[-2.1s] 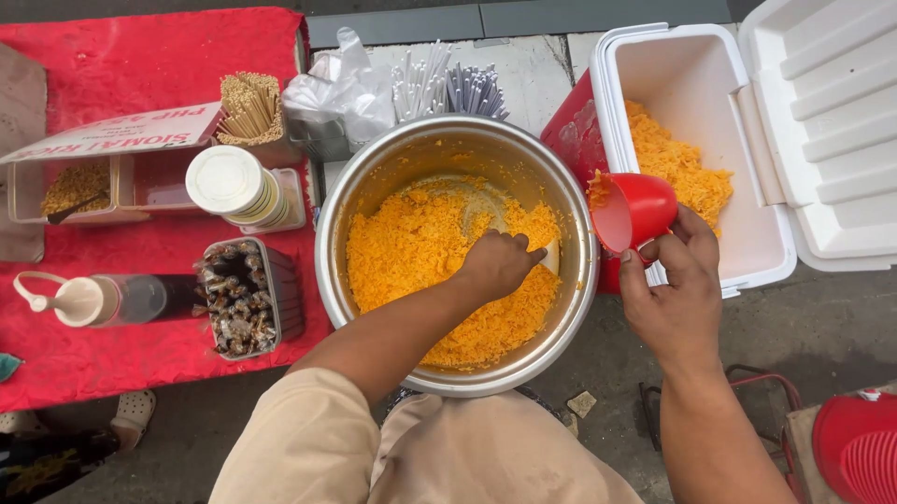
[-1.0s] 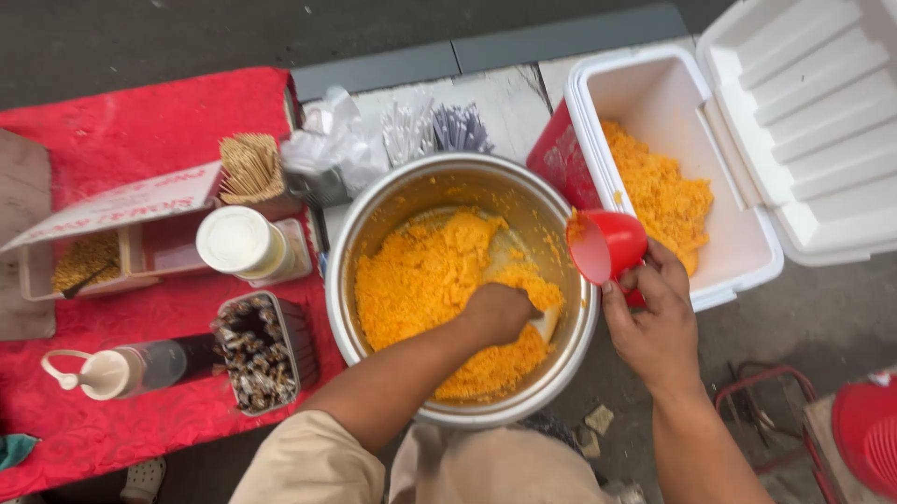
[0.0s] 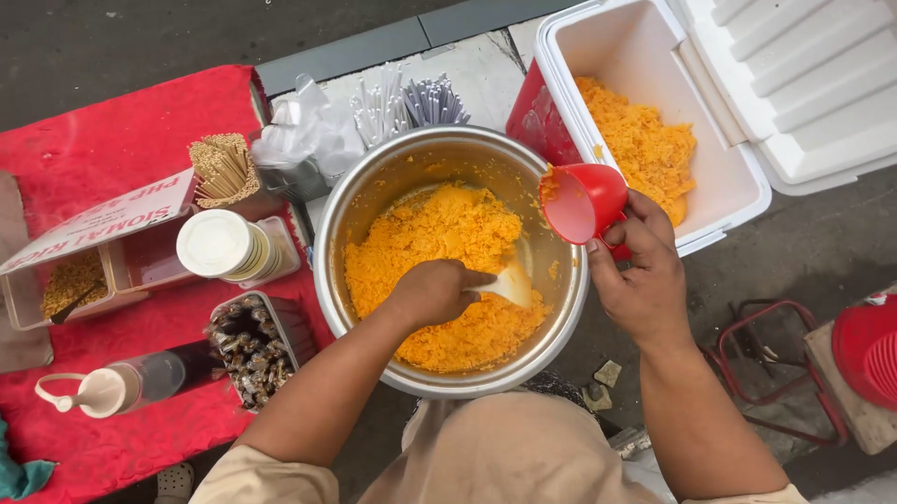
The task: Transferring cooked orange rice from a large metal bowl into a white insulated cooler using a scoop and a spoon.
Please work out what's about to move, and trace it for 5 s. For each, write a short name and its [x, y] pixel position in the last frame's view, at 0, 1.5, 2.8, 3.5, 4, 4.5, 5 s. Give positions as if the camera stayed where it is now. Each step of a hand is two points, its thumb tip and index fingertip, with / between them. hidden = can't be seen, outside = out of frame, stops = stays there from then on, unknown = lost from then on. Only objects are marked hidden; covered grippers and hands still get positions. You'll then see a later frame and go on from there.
red plastic scoop: [583, 202] [543, 215] [472, 200] [463, 212] [473, 199] [448, 227] [481, 217]
white rice spoon: [507, 286] [506, 331] [407, 292] [380, 287] [393, 292] [379, 306] [399, 258]
left hand: [475, 295]/[490, 279] [485, 323]/[480, 320] [394, 325]/[384, 330] [375, 332]/[366, 341] [382, 332]/[374, 341] [374, 345]/[363, 346] [411, 300]/[398, 283]
right hand: [593, 244]/[609, 252] [556, 254]/[567, 262] [481, 224]/[483, 217] [472, 236]/[479, 236] [474, 217]/[479, 216] [460, 226]/[470, 237] [483, 242]/[487, 239]

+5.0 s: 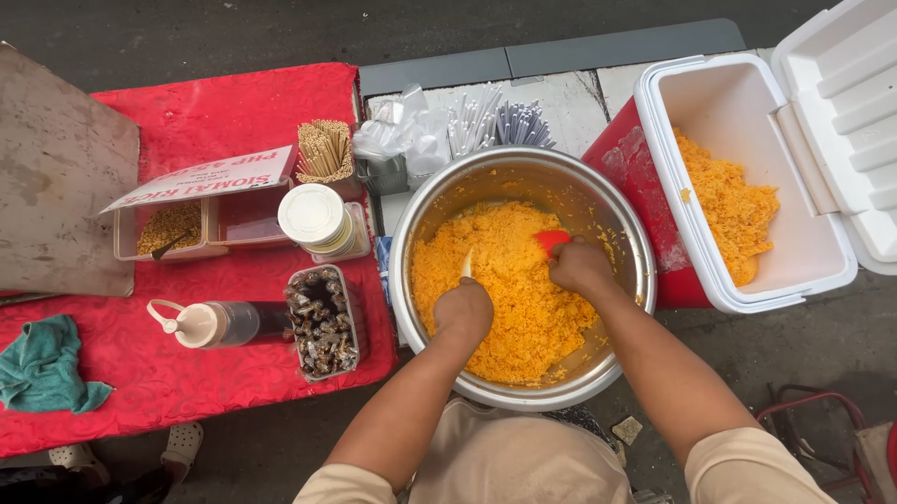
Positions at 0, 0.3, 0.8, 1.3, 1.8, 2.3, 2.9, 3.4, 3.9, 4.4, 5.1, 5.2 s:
red plastic scoop: [552, 242] [528, 264] [559, 263] [583, 254] [601, 267] [777, 169] [795, 94] [788, 150] [781, 201] [820, 176] [772, 166] [775, 159]
white rice spoon: [467, 266] [499, 263] [531, 262] [506, 298] [520, 292] [514, 272] [530, 275] [539, 286] [580, 324] [581, 312] [575, 317] [574, 316]
left hand: [471, 308]/[460, 289] [500, 308]/[491, 292] [519, 323]/[516, 283] [517, 340]/[497, 322] [521, 337]/[517, 324] [517, 319]/[503, 307] [541, 324]/[521, 311] [551, 328]/[529, 317] [569, 349]/[565, 353] [577, 348]/[565, 352] [572, 362]/[564, 362] [571, 361]/[557, 358]
right hand: [551, 266]/[553, 265] [541, 271]/[540, 283] [579, 266]/[581, 274] [611, 263]/[614, 264] [630, 269]/[632, 278] [830, 189]/[777, 166] [785, 141]/[798, 139] unknown

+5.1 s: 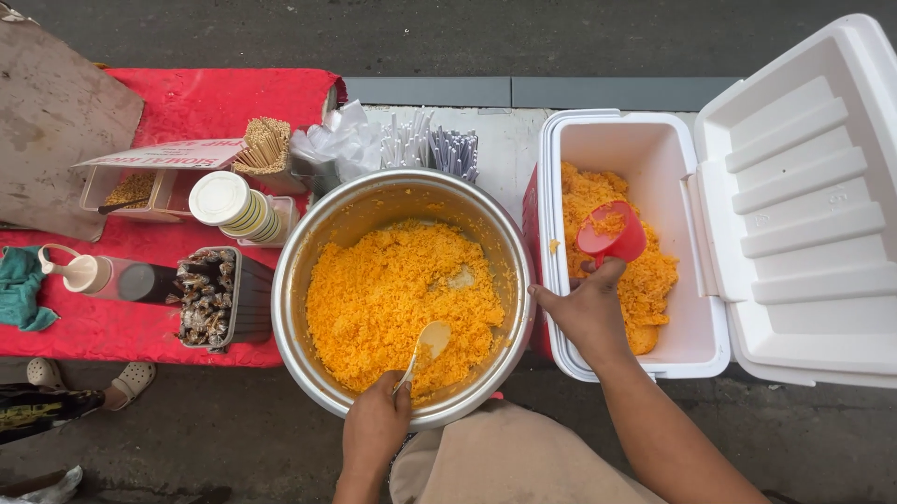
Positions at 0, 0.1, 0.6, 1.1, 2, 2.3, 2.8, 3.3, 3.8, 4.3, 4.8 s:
red plastic scoop: [611, 232] [615, 227] [715, 178] [732, 184] [426, 309] [404, 304] [445, 302] [428, 309] [444, 292] [501, 269] [633, 169]
white rice spoon: [429, 344] [428, 344] [429, 346] [423, 343] [350, 317] [353, 315] [331, 316] [344, 322] [346, 328] stops
white cooler handle: [547, 241] [547, 241] [628, 227] [620, 233] [543, 243] stops
left hand: [405, 387]/[406, 386] [404, 385]/[401, 381] [399, 386]/[401, 382] [394, 386]/[395, 380] [349, 358]/[344, 342] [354, 354]/[354, 340] [316, 353]/[319, 347] [327, 365]/[337, 354] [334, 372]/[337, 360] stops
right hand: [533, 285]/[589, 271] [527, 281]/[588, 264] [614, 243]/[686, 224] [627, 239]/[704, 235] [426, 324]/[432, 335] [407, 321]/[407, 332] [469, 319]/[474, 328] [452, 322]/[461, 332] [472, 304]/[479, 313] [543, 284]/[553, 292] [624, 208]/[633, 205]

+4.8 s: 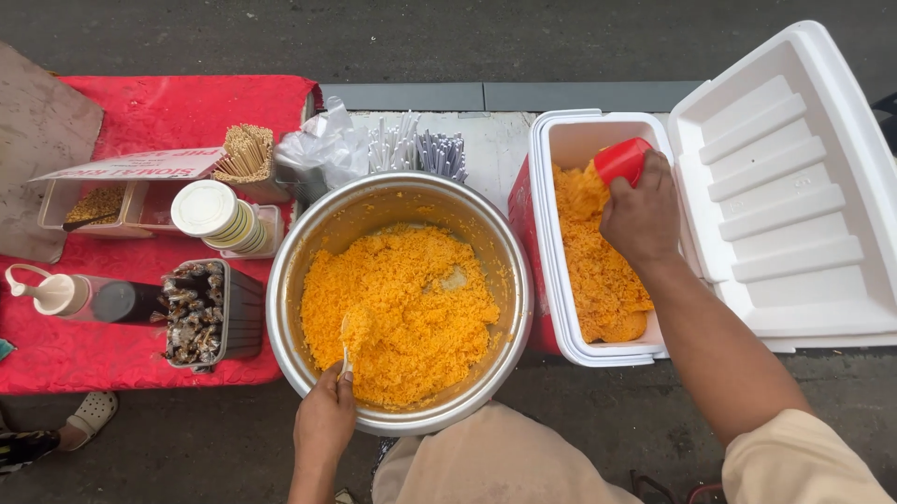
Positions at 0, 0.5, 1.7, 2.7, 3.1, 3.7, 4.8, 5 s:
red plastic scoop: [622, 162] [624, 160] [413, 286] [459, 327] [454, 335] [467, 311] [471, 324] [465, 330]
white rice spoon: [350, 335] [348, 338] [307, 321] [317, 285] [339, 289] [371, 294] [295, 294] [298, 290]
left hand: [345, 373]/[339, 364] [345, 377]/[340, 362] [302, 359]/[306, 345] [348, 323]/[326, 298] [337, 298]/[340, 302] [385, 343]/[368, 309] [318, 326]/[325, 326] [315, 332]/[316, 333]
right hand: [616, 200]/[625, 196] [622, 197]/[632, 207] [410, 299]/[427, 308] [473, 346]/[487, 352] [471, 353]/[481, 357] [482, 333]/[494, 339] [490, 349]/[509, 357] [484, 354]/[500, 362]

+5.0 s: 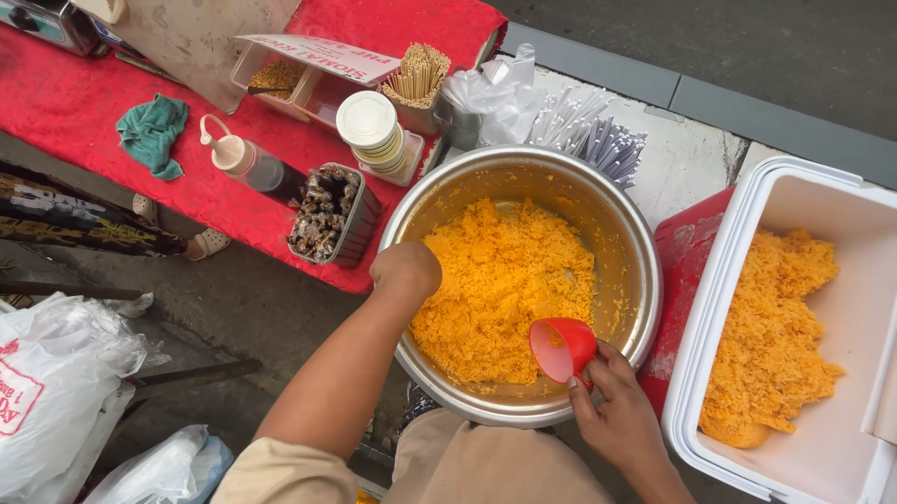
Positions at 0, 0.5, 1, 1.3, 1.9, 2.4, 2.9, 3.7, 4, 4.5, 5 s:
red plastic scoop: [562, 349] [569, 361] [552, 308] [506, 203] [511, 242] [516, 280] [585, 274] [530, 303] [523, 321] [559, 314] [541, 329]
white rice spoon: [416, 233] [428, 227] [441, 222] [427, 219] [427, 207] [432, 208] [450, 242] [453, 293] [464, 294] [449, 267] [462, 311]
left hand: [415, 278]/[415, 279] [438, 233]/[461, 229] [407, 260]/[414, 260] [403, 260]/[401, 242] [403, 259]/[402, 236] [404, 260]/[402, 237] [415, 276]/[419, 257] [422, 297]/[432, 291] [431, 298]/[443, 289] [403, 285]/[417, 270] [428, 339]/[434, 316]
right hand: [572, 384]/[585, 398] [578, 394]/[591, 410] [551, 336]/[564, 345] [501, 228]/[506, 228] [434, 272]/[435, 272] [545, 310]/[539, 300] [567, 311]/[577, 314] [522, 334]/[527, 336] [525, 343]/[535, 354] [565, 344]/[572, 365] [548, 352]/[565, 371]

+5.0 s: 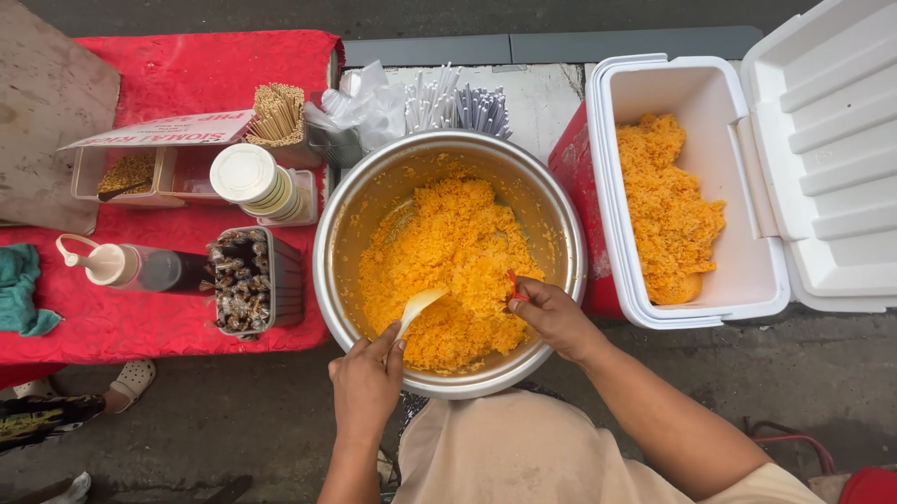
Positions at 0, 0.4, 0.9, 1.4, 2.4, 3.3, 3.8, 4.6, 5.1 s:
red plastic scoop: [493, 286] [521, 265] [711, 181] [650, 204] [458, 297] [557, 231] [724, 117] [487, 248] [450, 207]
white rice spoon: [419, 305] [422, 306] [424, 305] [382, 312] [408, 316] [409, 307] [403, 305] [378, 297] [384, 302]
left hand: [399, 345]/[396, 322] [408, 353]/[399, 332] [412, 355]/[403, 333] [368, 355]/[363, 337] [389, 334]/[393, 324] [388, 343]/[386, 322] [386, 342]/[382, 321] [362, 337]/[359, 319] [361, 332]/[371, 318]
right hand: [509, 302]/[530, 311] [536, 280]/[549, 288] [721, 224]/[730, 219] [649, 248]/[665, 252] [475, 315]/[488, 317] [591, 255]/[573, 248] [724, 168]/[731, 161] [517, 237]/[511, 255] [456, 230]/[458, 228]

